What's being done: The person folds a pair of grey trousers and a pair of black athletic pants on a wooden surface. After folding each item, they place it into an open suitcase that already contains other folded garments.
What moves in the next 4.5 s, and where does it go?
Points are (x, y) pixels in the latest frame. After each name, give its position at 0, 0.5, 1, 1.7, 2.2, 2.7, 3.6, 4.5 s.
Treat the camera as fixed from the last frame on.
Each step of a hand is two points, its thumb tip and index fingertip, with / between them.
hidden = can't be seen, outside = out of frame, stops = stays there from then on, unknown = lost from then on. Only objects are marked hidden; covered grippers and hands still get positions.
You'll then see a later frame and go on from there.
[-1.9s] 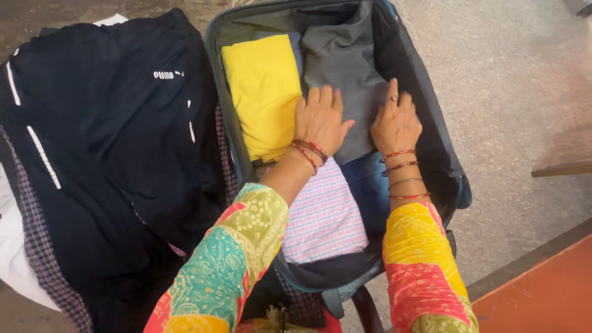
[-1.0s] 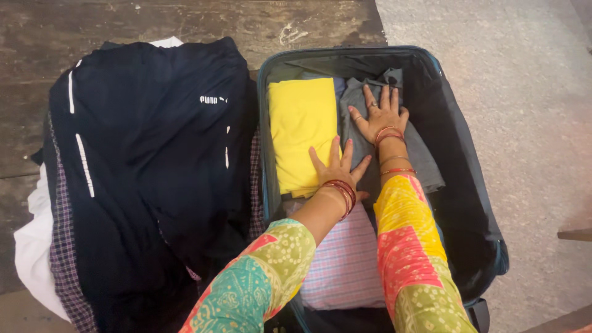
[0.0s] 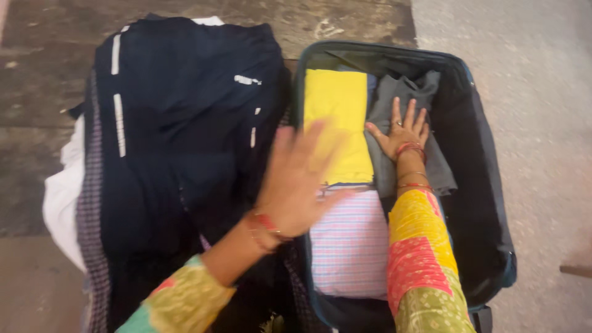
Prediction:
black athletic pants: (183, 162) (183, 162) (183, 162) (198, 176) (199, 173) (197, 181) (208, 183) (219, 211)
left hand: (346, 197)/(337, 141) (241, 216)/(221, 173) (240, 212)/(217, 175) (240, 292)/(219, 244) outside/(225, 306) (191, 303)/(167, 278) (202, 314)/(199, 305) (183, 277)/(177, 282)
right hand: (367, 127)/(398, 98) (377, 127)/(404, 104) (368, 195)/(386, 159) (247, 293)/(265, 258) (269, 299)/(268, 281) (246, 298)/(256, 270) (278, 304)/(270, 300) (260, 260)/(259, 257)

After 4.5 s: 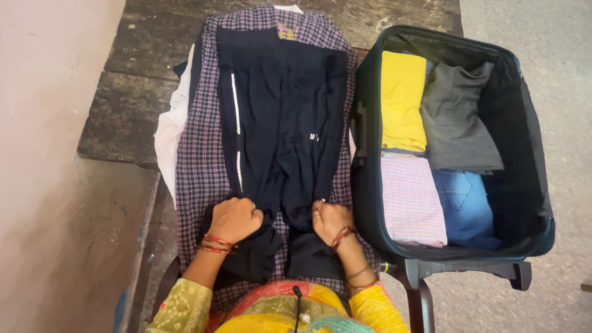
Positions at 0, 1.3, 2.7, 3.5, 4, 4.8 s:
black athletic pants: (279, 171) (280, 185) (279, 190) (266, 190) (271, 193) (273, 193)
left hand: (258, 208)/(250, 214) (280, 184)/(271, 156) (255, 145)/(233, 131) (232, 141)/(227, 138) (213, 108)/(210, 113) (245, 135)/(229, 128)
right hand: (316, 211)/(314, 210) (311, 200)/(317, 175) (311, 199)/(313, 194) (264, 120)/(274, 96) (250, 148)/(265, 156) (312, 131)/(346, 107)

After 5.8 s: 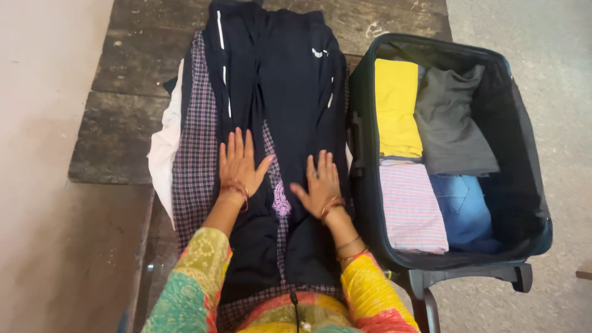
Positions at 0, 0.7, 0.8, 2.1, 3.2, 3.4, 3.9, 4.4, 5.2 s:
black athletic pants: (282, 139) (286, 145) (286, 150) (293, 163) (294, 170) (297, 177) (293, 174) (293, 177) (293, 170)
left hand: (273, 157)/(246, 129) (254, 239)/(247, 217) (255, 245)/(243, 227) (292, 304)/(299, 258) (292, 270)/(293, 238) (292, 296)/(311, 248) (314, 321)/(309, 261) (275, 308)/(272, 311) (307, 296)/(311, 259)
right hand: (291, 185)/(312, 152) (312, 249)/(316, 215) (321, 258)/(331, 223) (310, 285)/(313, 259) (363, 256)/(354, 248) (395, 269)/(377, 248) (313, 289)/(311, 276) (340, 253)/(341, 246) (317, 289)/(314, 261)

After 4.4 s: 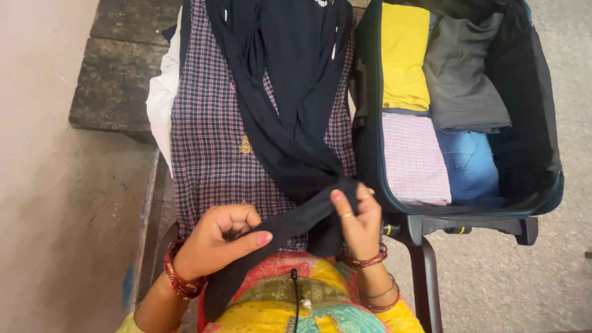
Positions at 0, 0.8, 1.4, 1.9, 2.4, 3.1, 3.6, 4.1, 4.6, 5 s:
black athletic pants: (290, 113) (291, 113) (290, 117) (297, 117) (294, 116) (302, 96) (303, 97) (262, 103) (267, 119) (288, 140)
left hand: (265, 235)/(262, 239) (299, 238)/(305, 205) (286, 187)/(285, 178) (279, 135)/(271, 114) (248, 106)/(243, 109) (333, 100)/(325, 92) (320, 86)/(313, 85) (229, 78)/(222, 83) (261, 101)/(259, 94) (300, 242)/(301, 236)
right hand: (333, 195)/(335, 189) (309, 230)/(307, 205) (336, 293)/(307, 288) (340, 298)/(324, 315) (341, 290)/(324, 306) (327, 269)/(310, 280) (325, 270)/(308, 278) (316, 272)/(299, 278) (293, 242)/(288, 241) (317, 143)/(318, 135)

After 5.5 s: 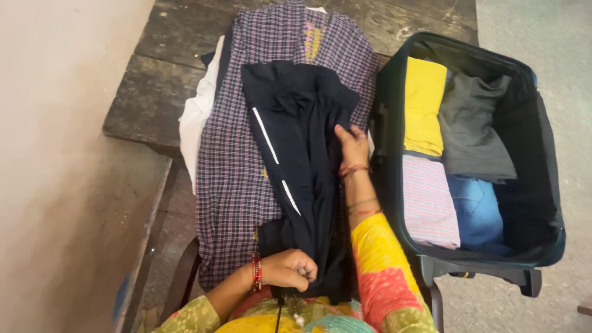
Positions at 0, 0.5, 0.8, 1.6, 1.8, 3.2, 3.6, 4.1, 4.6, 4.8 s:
black athletic pants: (305, 171) (296, 168) (298, 168) (384, 121) (332, 110) (319, 136) (318, 130) (323, 125) (320, 135) (315, 134)
left hand: (303, 290)/(304, 288) (305, 282)/(306, 279) (305, 284)/(306, 279) (311, 202)/(315, 193) (288, 123)/(286, 108) (294, 215)/(287, 215) (283, 205)/(297, 204) (277, 161)/(288, 153) (280, 238)/(280, 198) (279, 243)/(280, 217)
right hand: (338, 130)/(350, 126) (255, 153)/(267, 112) (272, 133)/(281, 114) unknown

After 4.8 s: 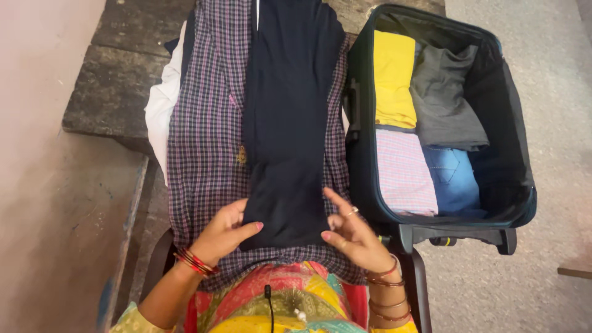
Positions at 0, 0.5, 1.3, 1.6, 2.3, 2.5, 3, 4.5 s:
black athletic pants: (289, 111) (294, 126) (289, 120) (292, 115) (289, 109) stops
left hand: (260, 222)/(261, 198) (265, 260)/(266, 201) (237, 258)/(260, 241) (252, 255)/(258, 246) (258, 212)/(247, 215) (260, 203)/(245, 196) (264, 211)/(261, 200) (284, 183)/(278, 150)
right hand: (325, 238)/(327, 190) (333, 253)/(322, 224) (329, 261)/(309, 251) (326, 263)/(322, 256) (304, 217)/(306, 213) (305, 210)/(307, 200) (294, 184)/(302, 153) (287, 192)/(294, 161)

